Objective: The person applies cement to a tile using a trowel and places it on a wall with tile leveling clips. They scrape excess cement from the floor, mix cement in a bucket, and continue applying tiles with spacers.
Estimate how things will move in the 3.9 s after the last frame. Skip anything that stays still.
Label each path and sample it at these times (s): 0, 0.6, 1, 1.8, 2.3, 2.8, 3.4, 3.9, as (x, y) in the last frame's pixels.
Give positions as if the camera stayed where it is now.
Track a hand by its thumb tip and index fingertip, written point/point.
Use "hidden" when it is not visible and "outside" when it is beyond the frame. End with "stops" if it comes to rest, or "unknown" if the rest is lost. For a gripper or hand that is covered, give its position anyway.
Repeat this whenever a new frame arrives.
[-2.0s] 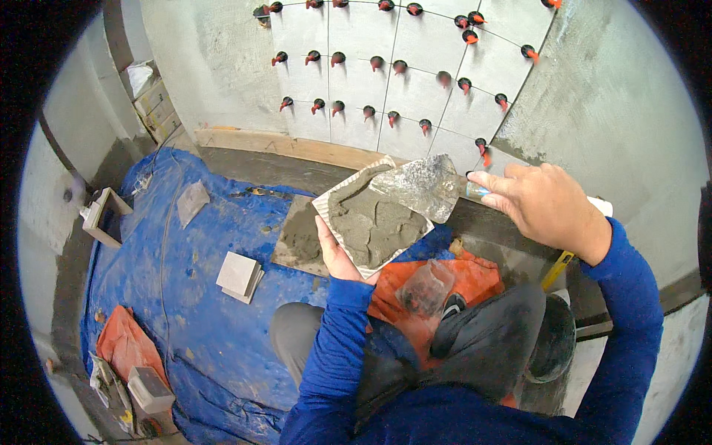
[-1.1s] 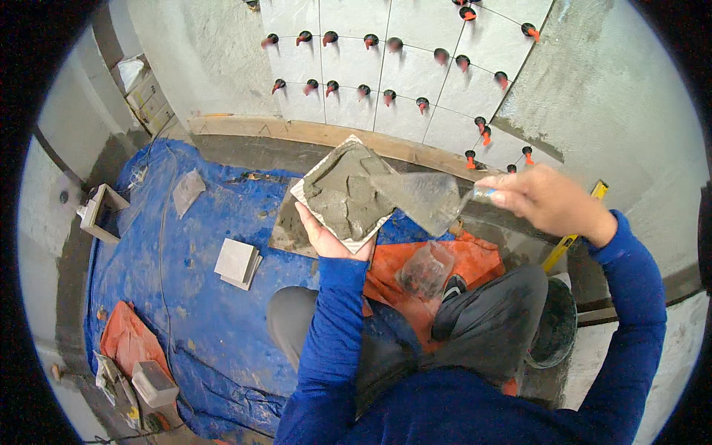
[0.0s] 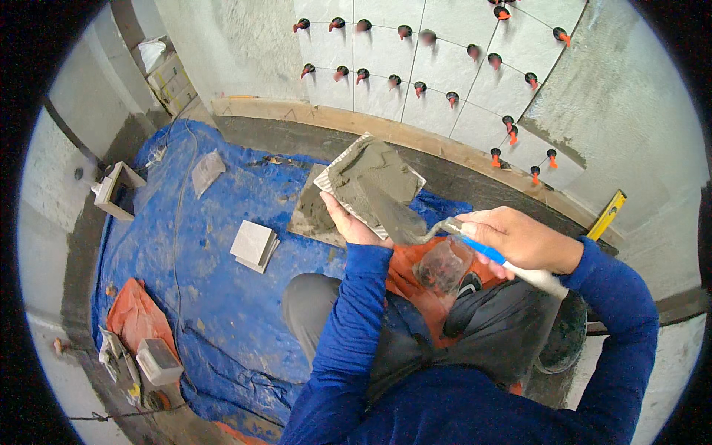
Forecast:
square light-grey ceramic tile: (370, 184) (370, 184) (378, 183) (389, 191) (373, 188) (350, 189) (327, 200) (270, 225)
trowel with blue and white handle: (443, 228) (474, 197) (484, 172) (516, 143) (479, 176) (439, 197) (417, 159) (380, 220)
left hand: (320, 192)/(348, 159) (318, 191)/(353, 157) (322, 189)/(354, 158) (332, 187)/(365, 163) (319, 192)/(351, 160) (313, 200)/(334, 165) (280, 216)/(302, 183) (225, 250)/(241, 213)
right hand: (471, 232)/(462, 239) (504, 223)/(490, 193) (501, 193)/(486, 164) (525, 168)/(512, 142) (502, 197)/(489, 173) (468, 209)/(454, 190) (455, 185)/(445, 163) (384, 231)/(387, 213)

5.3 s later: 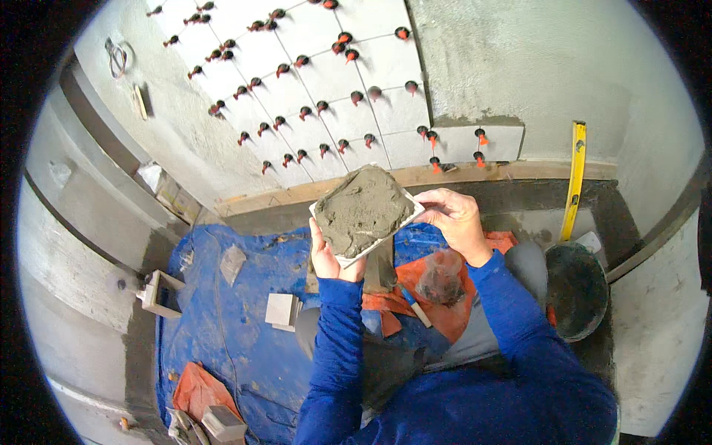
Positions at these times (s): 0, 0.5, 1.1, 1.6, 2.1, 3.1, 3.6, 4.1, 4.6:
square light-grey ceramic tile: (365, 214) (385, 110) (399, 101) (405, 73) (395, 85) (436, 75) (476, 66) (479, 82) (463, 93)
left hand: (308, 221)/(330, 197) (317, 125)/(353, 112) (351, 121)/(385, 124) (359, 106)/(375, 104) (362, 121)/(374, 119) (402, 99)/(391, 99) (438, 75)/(428, 76) (419, 84)/(455, 98) (401, 102)/(454, 114)
right hand: (418, 217)/(416, 199) (451, 102)/(453, 94) (451, 85)/(452, 82) (463, 70)/(462, 71) (448, 74)/(448, 77) (488, 84)/(487, 85) (520, 86)/(518, 85) (525, 84)/(525, 80) (505, 81)/(509, 76)

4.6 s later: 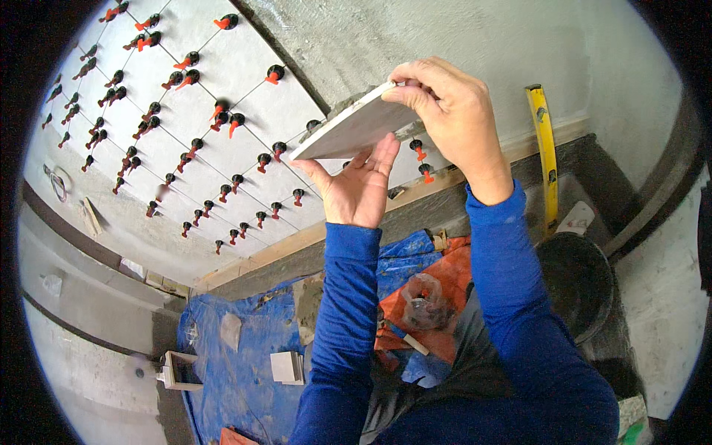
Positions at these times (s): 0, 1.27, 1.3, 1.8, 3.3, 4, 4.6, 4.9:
square light-grey ceramic tile: (354, 125) (369, 123) (368, 119) (371, 95) (365, 80) (387, 101) (377, 115) (375, 120)
left hand: (289, 165)/(368, 141) (313, 151)/(373, 141) (309, 145)/(366, 142) (345, 108)/(342, 112) (399, 100)/(326, 43) (403, 132)/(402, 70) (391, 140)/(396, 88) (386, 140)/(395, 93)
right hand: (391, 91)/(396, 80) (403, 89)/(405, 83) (410, 87)/(412, 82) (431, 100)/(429, 98) (408, 107)/(404, 106) (432, 110)/(429, 109) (422, 126)/(420, 121) (417, 130)/(415, 126)

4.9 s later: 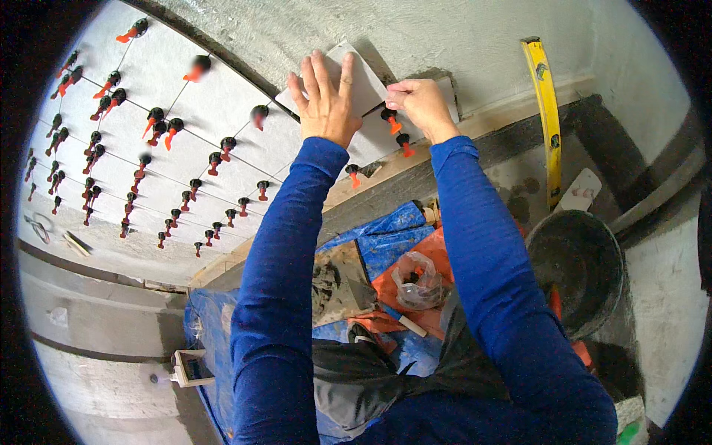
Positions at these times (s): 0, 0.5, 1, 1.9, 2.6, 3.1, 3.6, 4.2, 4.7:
left hand: (353, 111)/(353, 55) (352, 118)/(351, 59) (350, 116)/(352, 60) (347, 104)/(345, 66) (376, 304)/(374, 276) (373, 319)/(369, 289) (368, 322)/(364, 292) (361, 325)/(357, 293) (364, 327)/(359, 296)
right hand: (389, 95)/(388, 90) (383, 98)/(383, 95) (380, 100)/(383, 97) (372, 99)/(384, 77) (363, 102)/(387, 74) (348, 114)/(383, 63) (338, 121)/(373, 61) (349, 123)/(383, 66) (339, 123)/(379, 66)

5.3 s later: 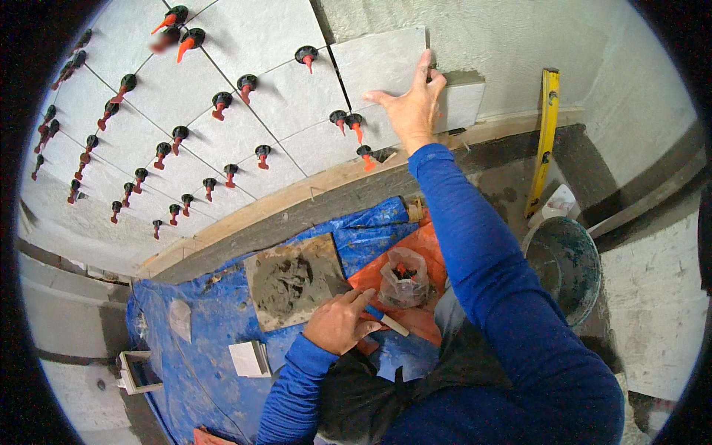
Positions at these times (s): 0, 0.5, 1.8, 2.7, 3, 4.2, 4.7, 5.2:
square light-grey ceramic tile: (379, 68) (377, 67) (375, 65) (379, 66) (380, 66) (370, 65) stops
left hand: (380, 326)/(371, 291) (368, 323)/(363, 291) (372, 327)/(365, 295) (375, 337)/(371, 298) (377, 340)/(373, 300) (365, 326)/(358, 294) (375, 323)/(368, 290) (339, 182)/(318, 185)
right hand: (368, 96)/(432, 53) (438, 67)/(464, 60) (364, 81)/(429, 54) (361, 80)/(431, 53) (359, 80)/(431, 52) (407, 75)/(429, 59) (409, 82)/(421, 78) (399, 77)/(425, 71)

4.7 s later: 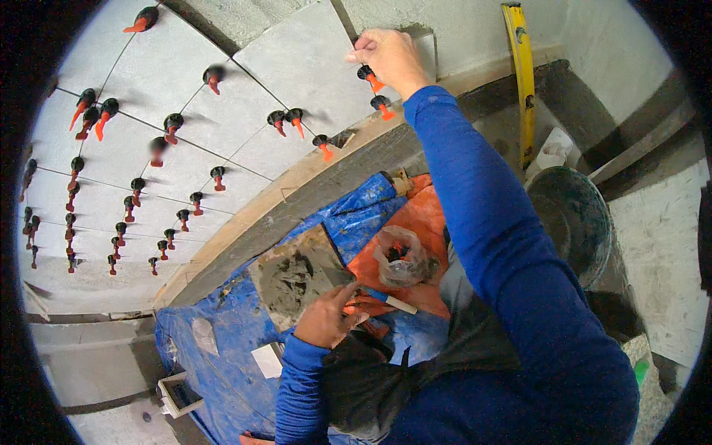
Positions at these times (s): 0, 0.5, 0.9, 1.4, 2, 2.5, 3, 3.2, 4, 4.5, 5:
square light-grey ceramic tile: (298, 53) (297, 55) (298, 53) (296, 55) (296, 55) (297, 56) (299, 55) (303, 57) (305, 78) (308, 102) (308, 102)
left hand: (365, 316)/(354, 283) (290, 186)/(274, 192) (289, 104)/(267, 120) (290, 102)/(267, 120) (291, 99)/(266, 121) (291, 99)/(268, 119) (297, 218)/(287, 238) (287, 251)/(282, 262) (343, 251)/(338, 246) (407, 258)/(404, 256) (420, 263)/(414, 260)
right hand: (346, 57)/(360, 49) (331, 55)/(360, 40) (328, 52)/(356, 39) (326, 39)/(351, 29) (326, 37)/(352, 28) (325, 39)/(352, 27) (344, 48)/(371, 36) (346, 57)/(374, 43) (300, 201)/(319, 186) (304, 223)/(310, 210) (308, 218)/(320, 204)

